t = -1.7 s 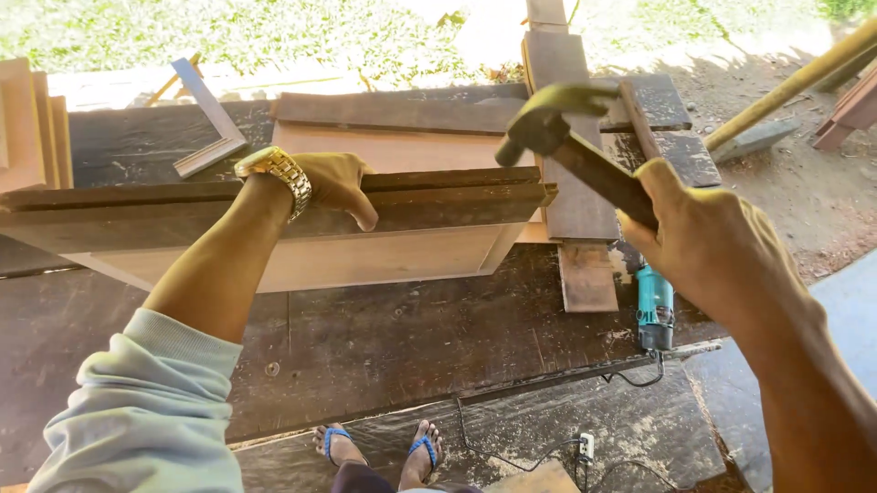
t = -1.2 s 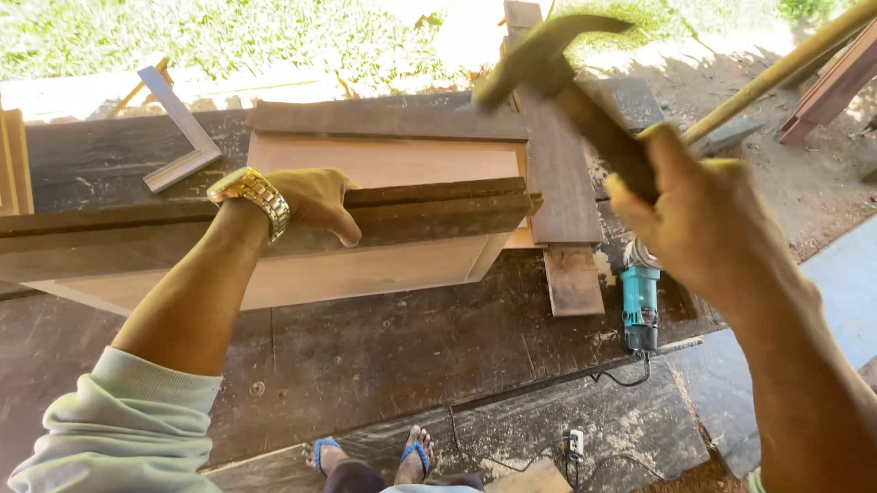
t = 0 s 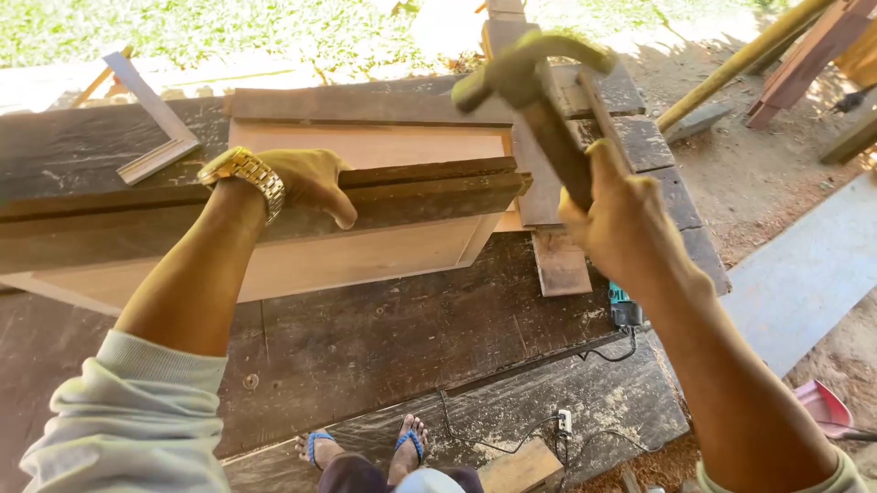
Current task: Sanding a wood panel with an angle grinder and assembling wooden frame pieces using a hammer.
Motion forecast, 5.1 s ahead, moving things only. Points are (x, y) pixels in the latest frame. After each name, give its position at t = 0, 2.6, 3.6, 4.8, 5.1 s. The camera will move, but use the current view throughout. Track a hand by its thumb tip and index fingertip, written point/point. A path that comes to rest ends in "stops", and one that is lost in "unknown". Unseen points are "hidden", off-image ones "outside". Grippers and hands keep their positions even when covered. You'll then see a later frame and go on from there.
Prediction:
claw hammer: (559, 144) hidden (257, 384) (564, 287) (599, 319)
light raised wood panel: (281, 267) (342, 340) (297, 355) (313, 340) (308, 336)
dark grooved wooden rail: (254, 212) (349, 447) (324, 451) stops
left hand: (339, 222)/(323, 205) (283, 473)/(288, 478) (287, 483)/(293, 463) (287, 458)/(297, 455) (346, 433)/(350, 426)

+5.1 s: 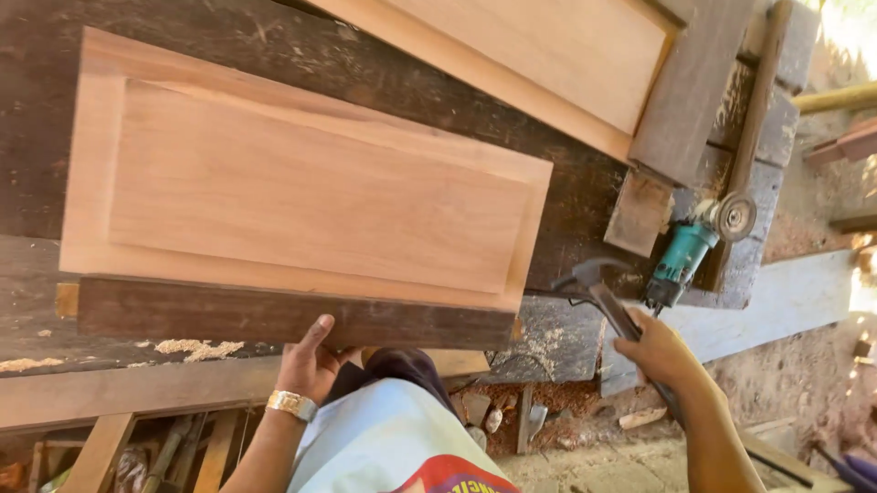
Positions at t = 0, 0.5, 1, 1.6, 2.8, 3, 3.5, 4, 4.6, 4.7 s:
claw hammer: (623, 326) (594, 326) (613, 309) (567, 359) (564, 361) (577, 348) (601, 310) (617, 282) (611, 290) (627, 272)
light raised wood panel: (315, 185) (314, 191) (311, 194) (311, 224) (308, 213) (314, 203) (312, 189) (309, 161) (297, 170) (303, 162)
dark grooved wooden rail: (295, 315) (304, 321) (289, 319) (284, 342) (280, 339) (282, 324) (303, 329) (303, 302) (291, 313) (293, 303)
left hand: (327, 319)/(327, 303) (322, 324)/(324, 313) (309, 330)/(314, 319) (302, 338)/(306, 326) (287, 338)/(294, 326) (284, 334)/(295, 320) (304, 313)/(322, 296) (297, 302)/(313, 293) (301, 303)/(304, 293) (301, 303)/(303, 292)
right hand: (613, 346)/(617, 315) (604, 340)/(593, 304) (594, 349)/(584, 315) (576, 371)/(567, 335) (577, 369)/(560, 338) (573, 372)/(565, 346) (565, 320)/(579, 304) (599, 295)/(605, 268) (607, 306)/(602, 283) (609, 304)/(606, 286)

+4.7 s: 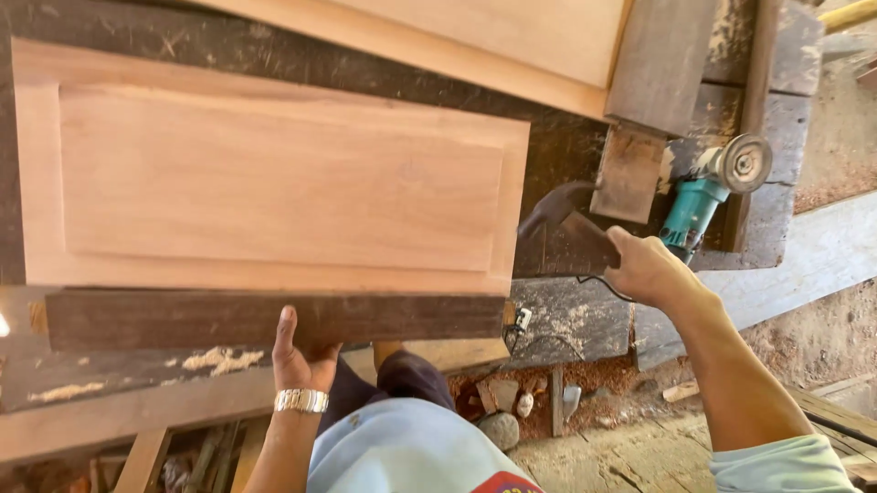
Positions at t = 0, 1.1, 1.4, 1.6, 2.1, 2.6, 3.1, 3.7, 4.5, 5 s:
claw hammer: (600, 246) (571, 211) (535, 170) (523, 171) stops
light raised wood panel: (281, 181) (356, 180) (356, 180) (353, 184) (356, 204) (321, 204) (332, 184) (233, 133) (237, 210) (252, 219)
dark grooved wooden rail: (274, 319) outside outside outside outside stops
left hand: (287, 318)/(294, 308) outside outside outside (8, 227)/(31, 247) (11, 126)/outside outside/(10, 103) outside (3, 212)/outside outside
right hand: (606, 284)/(603, 266) (573, 215)/(606, 219) (536, 179)/(568, 175) (498, 183)/(537, 186) (507, 220)/(541, 236) (519, 189)/(523, 209) (546, 150)/(555, 176) (571, 66)/(569, 72) (304, 206)/(309, 169) (370, 262)/(357, 221)

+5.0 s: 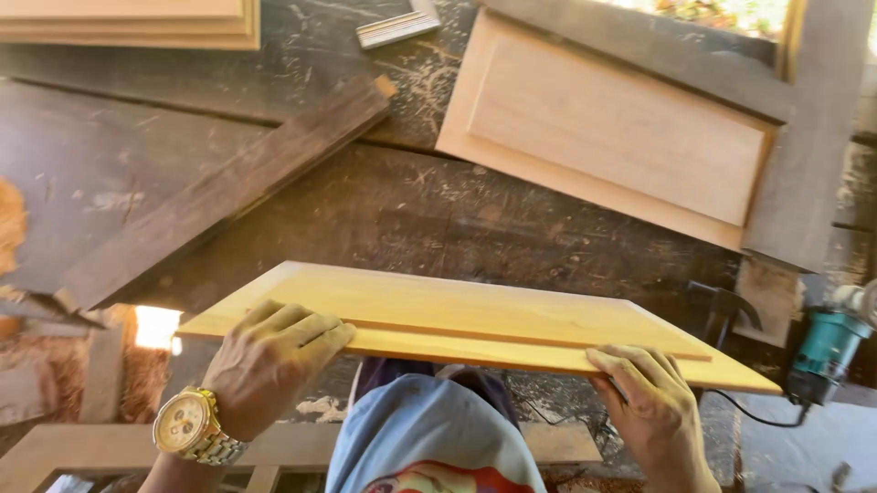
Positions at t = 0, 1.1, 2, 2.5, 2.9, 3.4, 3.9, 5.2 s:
light raised wood panel: (473, 318) (452, 338) (477, 316) (491, 314) (462, 346) (460, 321) (470, 274) (477, 277)
left hand: (328, 354)/(346, 332) (377, 403)/(386, 381) (220, 322)/(220, 302) (250, 348)/(278, 357) (316, 413)/(338, 414) (318, 366)/(330, 365) (333, 331)/(344, 331) (448, 355)/(454, 356)
right hand: (592, 382)/(594, 354) (576, 375)/(559, 350) (618, 332)/(617, 306) (617, 357)/(617, 330) (552, 443)/(552, 403) (629, 371)/(625, 390) (628, 320)/(636, 324) unknown

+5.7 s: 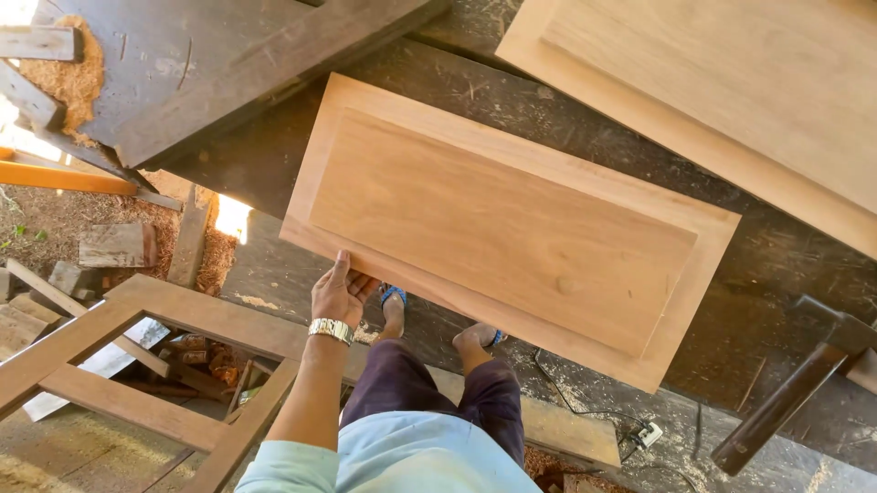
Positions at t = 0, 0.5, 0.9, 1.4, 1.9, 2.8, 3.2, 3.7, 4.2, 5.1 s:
light raised wood panel: (502, 233) (481, 248) stops
teal angle grinder: hidden hidden (497, 444) (442, 410) (355, 344) (420, 364) (456, 390) (492, 413) (526, 430) (340, 332)
left hand: (342, 255)/(354, 259) (461, 313)/(468, 317) outside/(478, 425) (385, 489)/(433, 390) (367, 426)/(381, 340) (417, 449)/(443, 385) (447, 470)/(470, 415) (475, 489)/(501, 447) outside/(523, 456) (372, 413)/(386, 351)

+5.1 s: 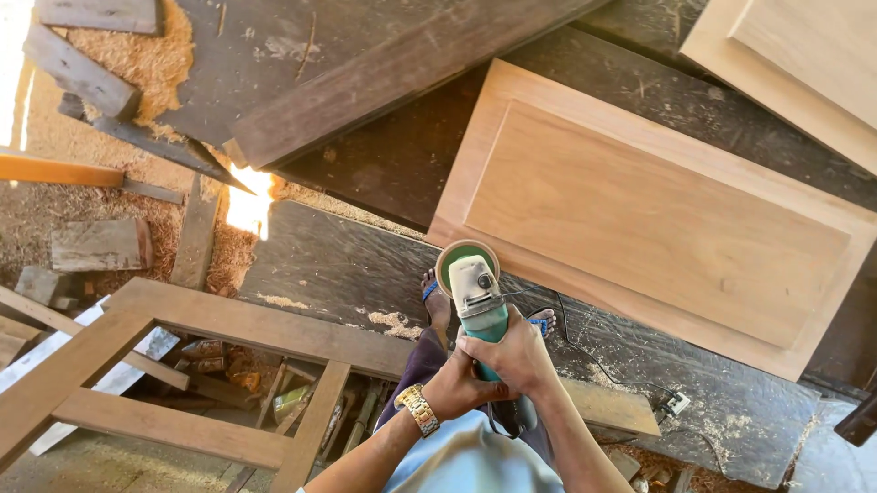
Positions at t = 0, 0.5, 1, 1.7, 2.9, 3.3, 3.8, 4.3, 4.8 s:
teal angle grinder: (482, 315) (474, 303) (502, 320) (542, 342) (607, 384) (633, 399) (660, 414) (705, 432) (657, 412)
left hand: (516, 395)/(508, 332) (509, 380)/(498, 314) (532, 400)/(530, 340) (565, 427)/(564, 375) (627, 472)/(628, 421) (650, 486)/(649, 436) outside/(674, 455) outside/(701, 470) outside/(663, 447)
right hand: (465, 340)/(486, 319) (456, 327)/(479, 306) (482, 339)/(502, 321) (522, 361)/(540, 340) (590, 401)/(605, 385) (616, 414)/(629, 398) (643, 428)/(654, 415) (684, 442)/(676, 429) (639, 423)/(641, 413)

